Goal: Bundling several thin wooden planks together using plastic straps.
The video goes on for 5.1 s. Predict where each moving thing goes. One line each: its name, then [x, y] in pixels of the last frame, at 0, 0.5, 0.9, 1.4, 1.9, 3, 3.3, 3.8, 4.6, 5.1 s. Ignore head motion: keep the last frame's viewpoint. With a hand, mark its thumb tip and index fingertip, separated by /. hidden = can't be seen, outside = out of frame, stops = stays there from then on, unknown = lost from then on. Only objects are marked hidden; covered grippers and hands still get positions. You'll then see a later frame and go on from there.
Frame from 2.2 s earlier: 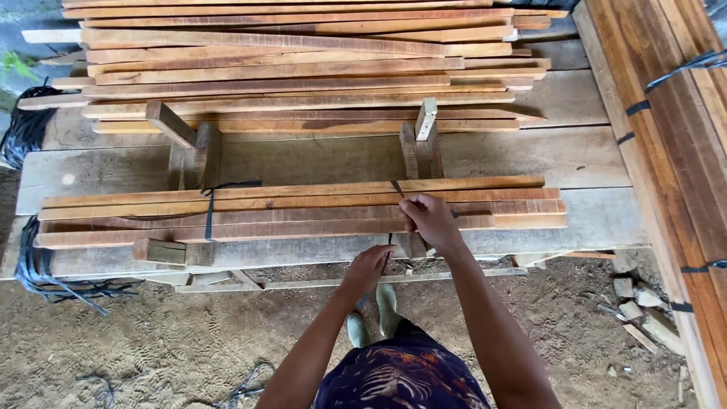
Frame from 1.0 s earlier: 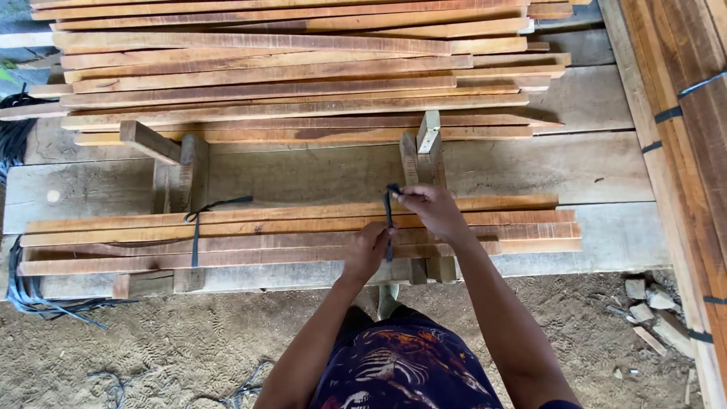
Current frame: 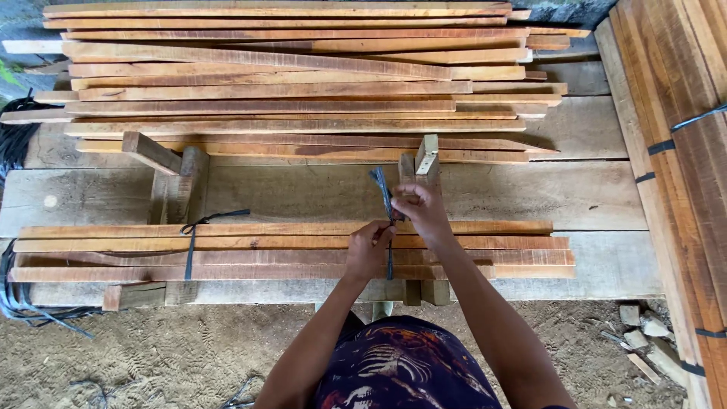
black plastic strap: [390, 229] [391, 232] [390, 238] [389, 238] [387, 234] [383, 234] [384, 235] [387, 239] stops
left hand: [390, 226]/[392, 224] [393, 225]/[393, 226] [389, 226]/[392, 230] [379, 227]/[392, 241] [374, 223]/[381, 226] [369, 218]/[377, 234] [372, 229]/[382, 244] [369, 232]/[383, 245] [386, 256]/[388, 246] [370, 226]/[381, 245]
right hand: [392, 200]/[394, 190] [394, 219]/[393, 223] [401, 234]/[404, 234] [393, 231]/[386, 224] [398, 222]/[395, 216] [390, 173]/[386, 189] [385, 174]/[385, 191] [368, 196]/[373, 206] [373, 181]/[377, 194] [379, 178]/[381, 192]

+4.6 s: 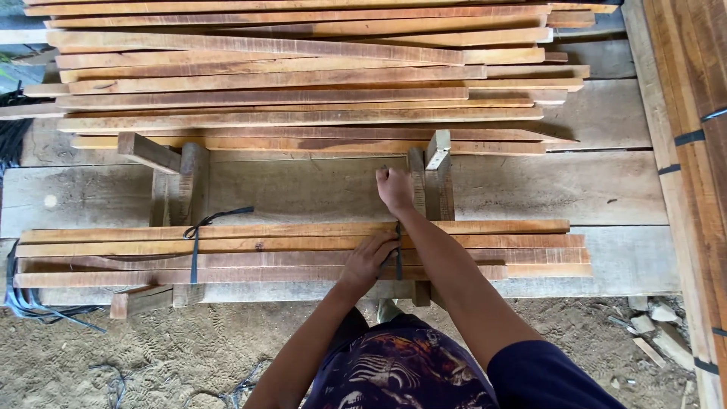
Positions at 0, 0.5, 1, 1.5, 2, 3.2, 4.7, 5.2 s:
left hand: [397, 252]/[399, 242] [381, 220]/[391, 240] [382, 220]/[394, 237] [384, 213]/[388, 234] [383, 226]/[393, 242] [384, 194]/[387, 211] [405, 223]/[401, 216] [407, 226]/[404, 225]
right hand: [382, 172]/[387, 185] [389, 169]/[391, 183] [371, 188]/[378, 197] [378, 174]/[387, 190] [371, 183]/[382, 196] [408, 242]/[396, 226] [432, 216]/[425, 191] [389, 195]/[391, 181]

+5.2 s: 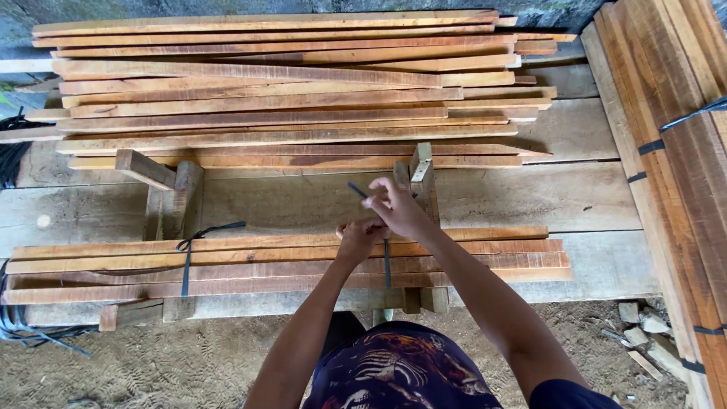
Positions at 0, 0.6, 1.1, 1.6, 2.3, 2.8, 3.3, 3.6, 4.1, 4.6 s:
black plastic strap: [386, 244] [387, 241] [387, 240] [387, 239] [387, 241] [386, 239] [388, 239] [386, 236] [384, 234] [383, 228]
left hand: [389, 230]/[386, 229] [388, 227]/[384, 229] [386, 234]/[380, 225] [385, 229]/[369, 229] [383, 226]/[371, 225] [380, 226]/[379, 222] [387, 226]/[382, 230] [382, 224]/[377, 226] [380, 230]/[379, 242] [382, 232]/[384, 244]
right hand: [368, 198]/[370, 185] [390, 234]/[387, 225] [389, 232]/[386, 224] [389, 227]/[380, 219] [385, 221]/[396, 229] [384, 220]/[389, 228] [386, 218]/[389, 224] [385, 209]/[390, 214] [373, 197]/[384, 202] [372, 198]/[379, 207]

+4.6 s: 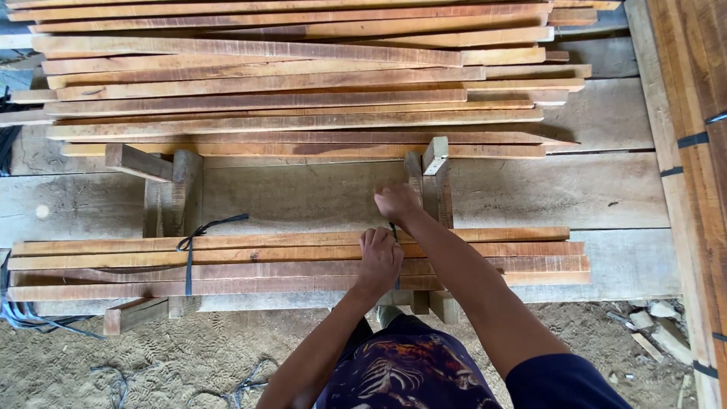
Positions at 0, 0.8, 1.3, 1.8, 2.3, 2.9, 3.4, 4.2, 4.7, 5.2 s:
bundle of thin wooden planks: [300, 261] [300, 261] [300, 261] [300, 261] [300, 261] [301, 250] [309, 218] [302, 216] [292, 220] [290, 218]
black plastic strap: [395, 241] [401, 255] [382, 262] [382, 262] [382, 262] [384, 239] [387, 234] [392, 227] [378, 228] [378, 229]
left hand: [393, 240]/[395, 252] [370, 255]/[375, 236] [298, 247]/[288, 226] [271, 258]/[271, 230] [238, 294]/[243, 250] [224, 271]/[250, 233] [219, 235]/[231, 207] [289, 225]/[283, 200] stops
right hand: [382, 196]/[389, 205] [390, 203]/[391, 204] [314, 244]/[327, 221] [313, 257]/[326, 229] [385, 284]/[368, 245] [396, 276]/[376, 230] [399, 234]/[393, 203] [315, 226]/[317, 200] [293, 226]/[312, 204] [296, 223]/[313, 204]

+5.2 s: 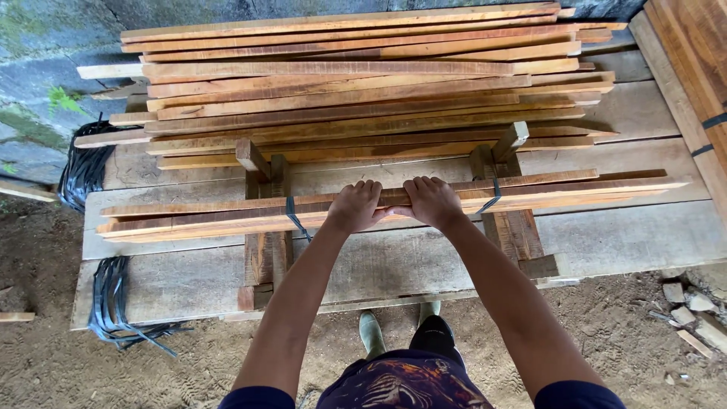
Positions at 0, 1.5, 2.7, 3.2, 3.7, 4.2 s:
bundle of thin wooden planks: [389, 204] [391, 209] [395, 207] [400, 205] [409, 202] [407, 203]
black plastic strap: [495, 194] hidden hidden [519, 200] [521, 195] [514, 189]
left hand: [385, 214]/[374, 190] [513, 218]/[511, 175] [501, 211]/[508, 183] [413, 218]/[416, 187] [359, 221]/[354, 198] [370, 210]/[354, 195]
right hand: [395, 208]/[411, 190] [553, 207]/[550, 179] [551, 206]/[555, 182] [543, 207]/[554, 181] [419, 220]/[419, 189] [405, 212]/[416, 189]

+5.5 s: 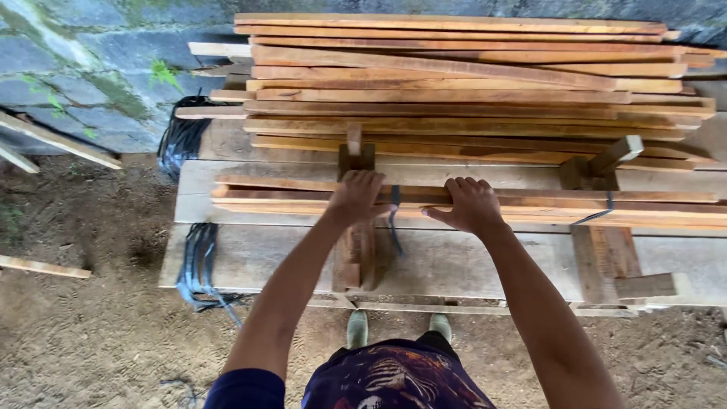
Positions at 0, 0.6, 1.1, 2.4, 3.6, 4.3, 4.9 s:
bundle of thin wooden planks: [491, 206] [477, 199] [477, 199] [471, 196] [475, 198] [483, 199] [487, 218]
black plastic strap: [609, 204] [591, 198] [586, 197] [587, 196] [594, 194] [595, 196] [605, 217]
left hand: [393, 210]/[383, 177] [304, 205]/[282, 183] [304, 212]/[285, 179] [345, 209]/[345, 179] [454, 207]/[426, 184] [451, 206]/[426, 187] [453, 227]/[427, 204]
right hand: [430, 215]/[451, 191] [349, 209]/[365, 183] [352, 208]/[367, 184] [347, 208]/[364, 180] [513, 213]/[526, 188] [514, 213]/[528, 189] [522, 232]/[533, 210]

